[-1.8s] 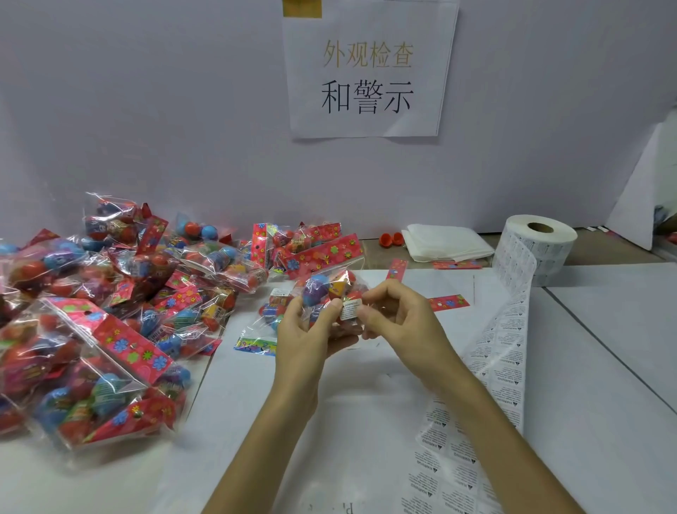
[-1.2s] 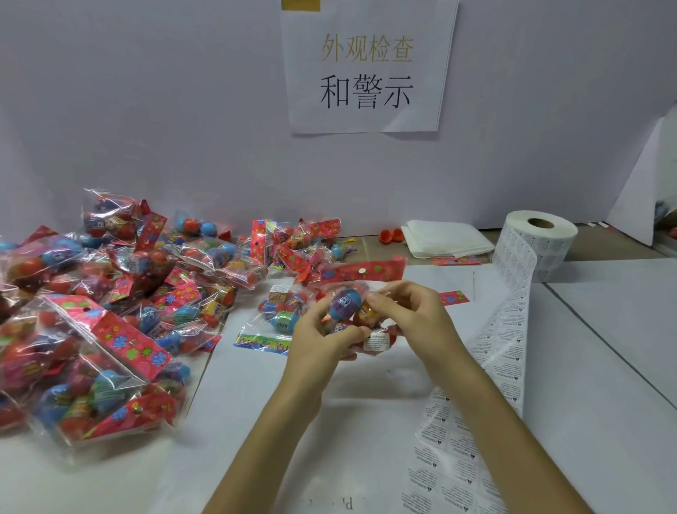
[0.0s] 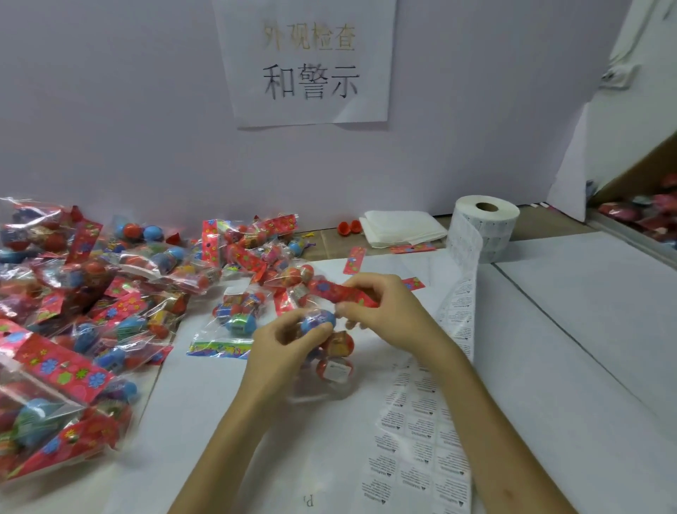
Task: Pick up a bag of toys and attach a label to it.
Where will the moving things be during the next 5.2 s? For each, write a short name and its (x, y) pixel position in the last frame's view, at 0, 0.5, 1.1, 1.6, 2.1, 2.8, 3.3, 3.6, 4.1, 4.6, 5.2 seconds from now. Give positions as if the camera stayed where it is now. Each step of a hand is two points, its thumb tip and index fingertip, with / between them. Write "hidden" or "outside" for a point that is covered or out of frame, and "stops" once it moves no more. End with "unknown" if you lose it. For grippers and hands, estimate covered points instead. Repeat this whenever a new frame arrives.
clear bag of toy eggs with red header: (328, 337) (414, 228) hidden hidden hidden hidden hidden hidden hidden hidden hidden
clear bag of toy eggs with red header: (291, 286) (291, 286) (291, 286) (291, 286) (301, 293) (296, 326) (306, 329) (313, 321) (318, 308) (307, 312) (282, 299)
right hand: (335, 307)/(334, 297) (441, 213)/(443, 208) (494, 204)/(483, 198) (281, 276)/(302, 246) (287, 286)/(318, 246) (317, 304)/(316, 308) (319, 310)/(321, 311) (331, 306)/(329, 304) (337, 295)/(336, 293) (325, 308)/(324, 299) (313, 323)/(320, 295)

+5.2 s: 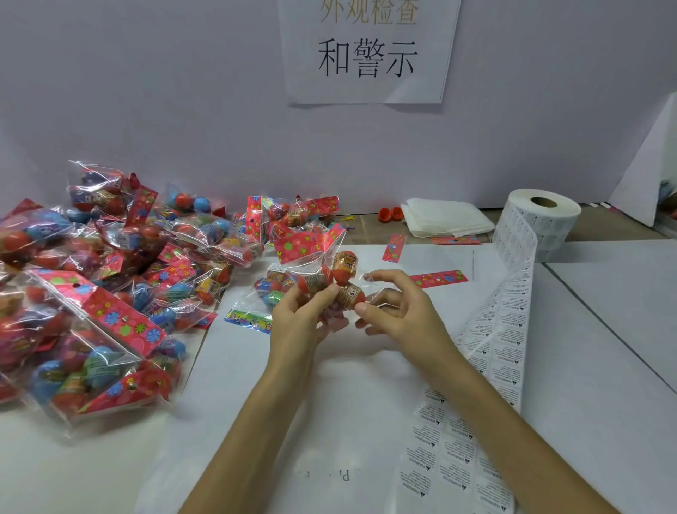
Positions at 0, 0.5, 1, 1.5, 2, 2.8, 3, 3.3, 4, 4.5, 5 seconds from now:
clear bag of toy eggs with red header: (326, 278) (339, 276) (340, 290) (352, 294) (353, 299) (359, 316) (364, 316) (364, 321) (357, 320) (363, 298) (363, 298)
left hand: (336, 289)/(337, 284) (342, 283)/(347, 284) (345, 302)/(329, 282) (354, 286)/(350, 285) (345, 291)/(346, 291) (351, 290)/(354, 294) (354, 287)/(357, 294) (354, 296)/(356, 300) (344, 290)/(336, 281) (379, 310)/(360, 278) (357, 297)/(353, 293)
right hand: (355, 305)/(364, 278) (357, 304)/(362, 282) (351, 306)/(357, 289) (367, 306)/(366, 276) (355, 315)/(357, 296) (371, 288)/(364, 300) (373, 288)/(366, 296) (371, 292)/(365, 297) (370, 295)/(368, 301) (378, 277)/(371, 276) (381, 278)/(376, 286)

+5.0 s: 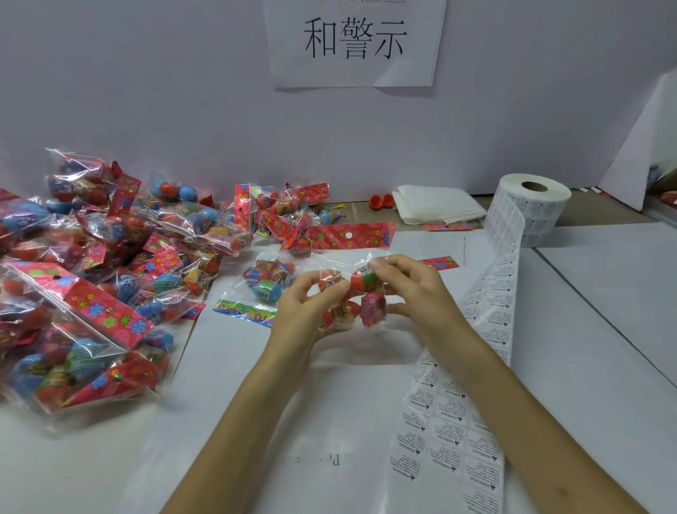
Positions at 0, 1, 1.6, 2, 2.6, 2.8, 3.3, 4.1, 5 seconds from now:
clear bag of toy eggs with red header: (351, 284) (338, 277) (331, 289) stops
strip of white warning labels from a roll: (484, 337) (484, 337) (484, 337) (394, 329) (422, 304) (400, 301) (377, 307) (380, 314) (418, 365)
small white warning label: hidden hidden hidden hidden hidden hidden hidden (375, 273) (362, 280)
left hand: (347, 284)/(343, 280) (350, 288)/(330, 272) (333, 286)/(315, 250) (327, 277)/(319, 262) (391, 335)/(395, 323) (375, 320)/(384, 308) (363, 310)/(377, 294) (367, 321)/(352, 269) (356, 290)/(362, 289)
right hand: (371, 265)/(366, 273) (365, 275)/(357, 265) (452, 265)/(509, 231) (379, 302)/(374, 299) (452, 240)/(470, 231) (450, 238)/(458, 220) (365, 302)/(367, 287) (388, 272)/(388, 276) (361, 296)/(359, 258)

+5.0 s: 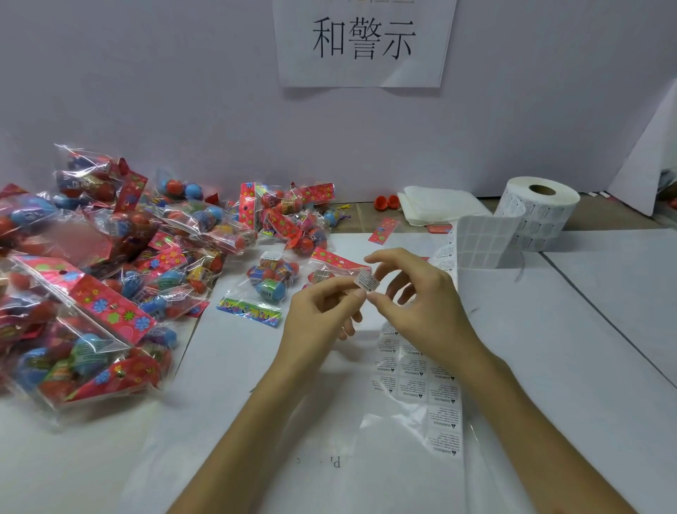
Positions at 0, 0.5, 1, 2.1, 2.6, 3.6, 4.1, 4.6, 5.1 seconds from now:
clear bag of toy eggs with red header: (336, 270) (336, 270) (336, 270) (338, 258) (346, 254) (330, 255) (278, 258) (280, 262) (276, 265)
small white warning label: (366, 281) (367, 288) (361, 270) hidden hidden hidden (341, 263) (331, 265) (331, 261)
left hand: (360, 291)/(366, 289) (354, 294)/(370, 286) (309, 288)/(306, 259) (339, 309)/(325, 264) (334, 284)/(333, 260) (341, 286)/(334, 266) (315, 280)/(312, 264) (315, 271)/(320, 259) (317, 270)/(321, 259)
right hand: (365, 297)/(364, 259) (370, 286)/(374, 283) (366, 294)/(361, 266) (379, 273)/(395, 249) (382, 275)/(408, 247) (388, 263)/(414, 224) (368, 293)/(341, 268) (359, 297)/(330, 270) (357, 294)/(332, 259)

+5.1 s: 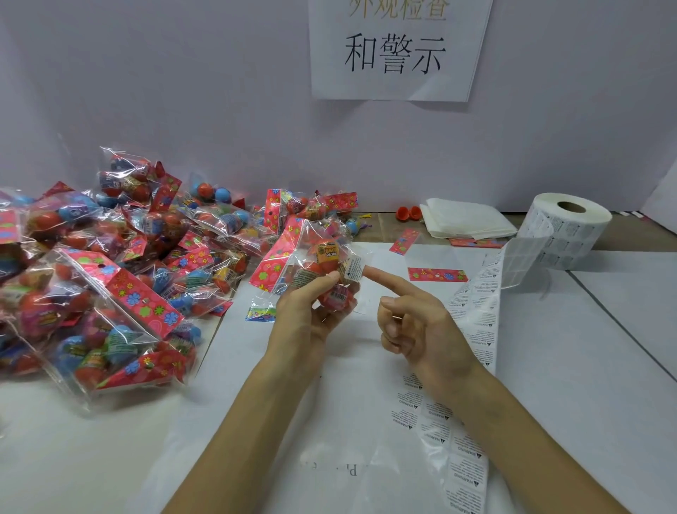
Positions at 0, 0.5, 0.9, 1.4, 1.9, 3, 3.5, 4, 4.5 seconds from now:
clear bag of toy eggs with red header: (312, 267) (322, 269) (354, 269) (356, 269) (359, 270) (364, 270) (371, 270) (373, 270) (364, 265)
small white warning label: (355, 268) (362, 272) (371, 282) (383, 294) (387, 291) (384, 294) (387, 289) (394, 290) (379, 280)
left hand: (339, 276)/(344, 266) (345, 280)/(350, 269) (371, 289)/(367, 278) (366, 279)/(362, 267) (382, 285)/(357, 259) (376, 281)/(356, 259) (394, 293)/(365, 257) (392, 303)/(366, 259) (376, 294)/(361, 264)
right hand: (380, 302)/(356, 266) (371, 301)/(389, 259) (382, 285)/(385, 280) (394, 278)/(381, 282) (392, 280)/(386, 284) (391, 282)/(384, 294) (393, 278)/(396, 298) (399, 277)/(394, 294) (390, 287)/(386, 282)

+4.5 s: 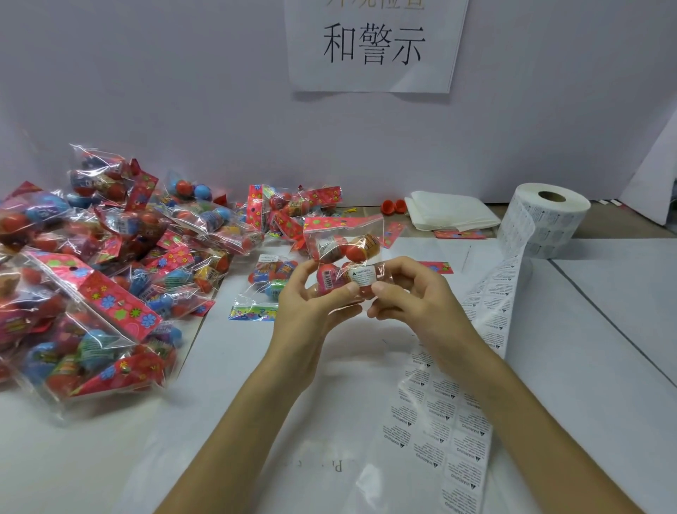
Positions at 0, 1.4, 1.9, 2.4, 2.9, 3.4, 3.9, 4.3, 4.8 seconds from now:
clear bag of toy eggs with red header: (346, 260) (381, 308) (513, 200) hidden hidden hidden hidden hidden hidden
clear bag of toy eggs with red header: hidden (306, 235) (306, 235) (306, 235) (306, 235) (292, 226) (407, 262) (383, 277) (384, 277)
small white warning label: (362, 274) (384, 346) hidden hidden hidden hidden hidden hidden hidden
left hand: (359, 289)/(344, 259) (387, 327)/(389, 299) unknown
right hand: (373, 281)/(368, 276) (402, 284)/(399, 269) (559, 193)/(560, 188) (610, 213)/(598, 203) (348, 250)/(361, 212) (302, 251)/(299, 220) (401, 255)/(379, 247) (401, 269)/(381, 264) (395, 265)/(399, 260)

